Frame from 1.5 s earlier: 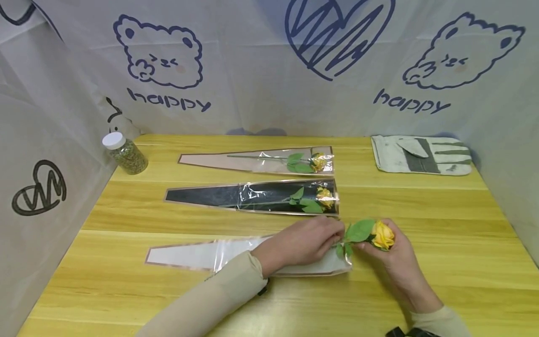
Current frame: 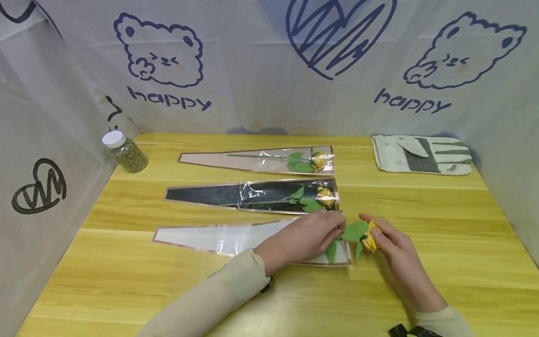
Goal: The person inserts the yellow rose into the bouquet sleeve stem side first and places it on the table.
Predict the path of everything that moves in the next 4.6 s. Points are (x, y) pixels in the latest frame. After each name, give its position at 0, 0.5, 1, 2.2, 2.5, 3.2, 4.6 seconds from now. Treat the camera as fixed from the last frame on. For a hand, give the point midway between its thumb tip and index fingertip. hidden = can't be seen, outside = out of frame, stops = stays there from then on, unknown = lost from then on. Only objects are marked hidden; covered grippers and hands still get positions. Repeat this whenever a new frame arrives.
yellow rose with green stem: (360, 235) (350, 237) (343, 243) (336, 243) (334, 243) (332, 242) (329, 247)
right hand: (359, 219) (355, 225) (346, 231) (342, 232) (340, 232) (339, 232) (336, 237)

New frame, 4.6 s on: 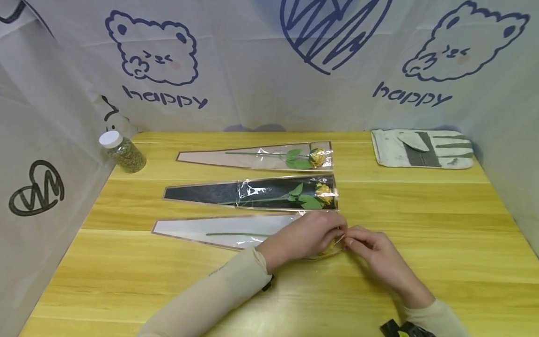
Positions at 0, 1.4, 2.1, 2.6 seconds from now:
left hand: (337, 230) (323, 236) (306, 243) (297, 218)
right hand: (335, 234) (340, 245) (344, 248) (343, 225)

